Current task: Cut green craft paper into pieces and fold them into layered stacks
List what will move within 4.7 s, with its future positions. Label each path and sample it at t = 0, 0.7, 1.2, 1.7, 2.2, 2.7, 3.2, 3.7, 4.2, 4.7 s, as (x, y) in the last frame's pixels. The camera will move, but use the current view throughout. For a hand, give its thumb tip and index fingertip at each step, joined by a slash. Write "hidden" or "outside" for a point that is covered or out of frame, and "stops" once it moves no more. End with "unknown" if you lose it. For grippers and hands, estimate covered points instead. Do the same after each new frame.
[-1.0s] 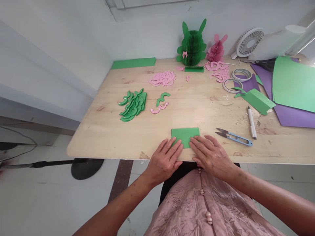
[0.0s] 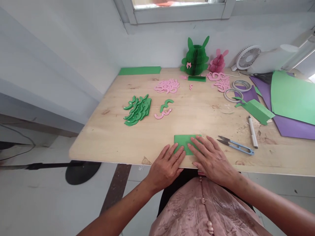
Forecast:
left hand: (182, 168)/(186, 154) (186, 164)/(187, 149) (190, 163)/(187, 143) (189, 161)/(187, 143) (187, 159)/(187, 142) stops
right hand: (195, 162)/(189, 148) (192, 165)/(187, 149) (190, 167)/(186, 149) (191, 166)/(186, 149) (185, 154)/(180, 139) (178, 154)/(176, 138) stops

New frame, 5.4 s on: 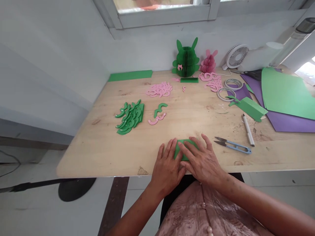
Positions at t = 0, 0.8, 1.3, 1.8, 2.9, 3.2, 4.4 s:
left hand: (184, 164)/(183, 147) (186, 165)/(184, 147) (187, 166)/(187, 148) (187, 166)/(187, 149) (186, 166)/(187, 149) (187, 166)/(188, 150) (181, 167)/(182, 161)
right hand: (181, 161)/(177, 145) (187, 161)/(183, 146) (191, 163)/(187, 147) (187, 161)/(183, 145) (190, 162)/(186, 145) (193, 160)/(190, 143) (193, 165)/(190, 156)

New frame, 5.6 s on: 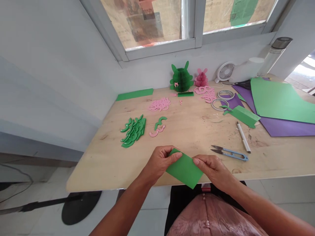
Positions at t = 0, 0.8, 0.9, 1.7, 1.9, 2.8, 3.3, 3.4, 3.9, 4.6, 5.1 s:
folded green paper rectangle: (185, 168) (190, 156) (190, 155) (188, 156) (185, 153) (178, 149) (181, 149) (183, 149) (183, 147) (178, 146) (179, 148)
blue-handled thread snips: (230, 153) (230, 153) (230, 153) (230, 153) (230, 153) (226, 152) (217, 158) (216, 159) (217, 159) (212, 169) (212, 159)
left hand: (184, 155)/(182, 159) (187, 149)/(186, 146) (185, 149)/(185, 149) (188, 153)/(188, 150) (183, 149)/(182, 146) (175, 147)/(174, 142) (183, 151)/(180, 147) (186, 152)/(183, 147) (185, 150)/(184, 147) (179, 149)/(177, 143) (182, 149)/(179, 143)
right hand: (193, 159)/(196, 173) (200, 149)/(198, 162) (200, 150)/(198, 161) (200, 151)/(195, 161) (210, 150)/(203, 149) (227, 156)/(223, 147) (219, 157)/(212, 150) (218, 158)/(211, 151) (218, 159)/(211, 152) (215, 163)/(207, 165) (211, 160)/(204, 158)

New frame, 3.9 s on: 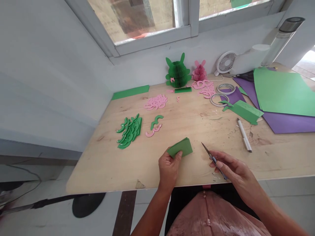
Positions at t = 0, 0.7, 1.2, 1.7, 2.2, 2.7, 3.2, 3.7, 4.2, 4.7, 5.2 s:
folded green paper rectangle: (180, 148) (174, 148) (175, 150) (181, 155) (183, 154) (175, 149) (174, 149) (174, 149) (174, 149) (176, 150) (175, 154)
blue-handled thread snips: (215, 161) (210, 173) (210, 161) (206, 155) (207, 155) (207, 163) (204, 166) (204, 166) (204, 163) (205, 161) (205, 167)
left hand: (181, 152)/(180, 148) (175, 150)/(172, 144) (178, 151)/(175, 145) (186, 159)/(184, 150) (179, 154)/(177, 146) (171, 150)/(169, 142) (169, 151)/(168, 142) (170, 149)/(167, 142) (171, 150)/(166, 142) (175, 151)/(169, 142) (174, 154)/(167, 144)
right hand: (216, 162)/(210, 153) (212, 167)/(204, 168) (208, 163)/(202, 160) (200, 158)/(199, 151) (202, 157)/(200, 152) (204, 167)/(200, 159) (201, 169)/(199, 160) (200, 168)/(199, 159) (201, 167)/(200, 157) (200, 165)/(199, 156) (200, 169)/(198, 162)

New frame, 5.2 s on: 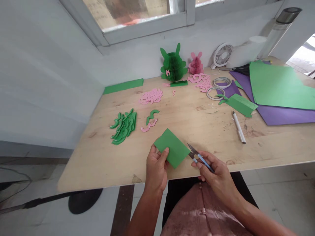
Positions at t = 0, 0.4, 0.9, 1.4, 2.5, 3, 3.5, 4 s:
folded green paper rectangle: (172, 147) (176, 156) (179, 164) (181, 161) stops
blue-handled thread snips: (201, 159) (206, 169) (208, 182) (206, 186) (206, 185) (206, 186) (207, 185) (208, 187)
left hand: (171, 148)/(164, 138) (174, 155)/(164, 143) (178, 162)/(166, 147) (180, 160)/(164, 142) (190, 170)/(189, 152) stops
right hand: (197, 161)/(195, 155) (201, 173)/(198, 164) (202, 186)/(199, 182) (202, 188)/(199, 184) (202, 187)/(199, 181) (199, 188)/(197, 186) (203, 187)/(198, 190) (204, 188)/(198, 188)

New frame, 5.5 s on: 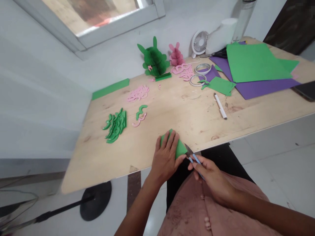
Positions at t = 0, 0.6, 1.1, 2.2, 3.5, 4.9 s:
right hand: (191, 162)/(188, 163) (191, 160)/(189, 164) (192, 159)/(190, 163) (192, 159)/(191, 167) (190, 160)/(191, 168) (194, 158)/(194, 167)

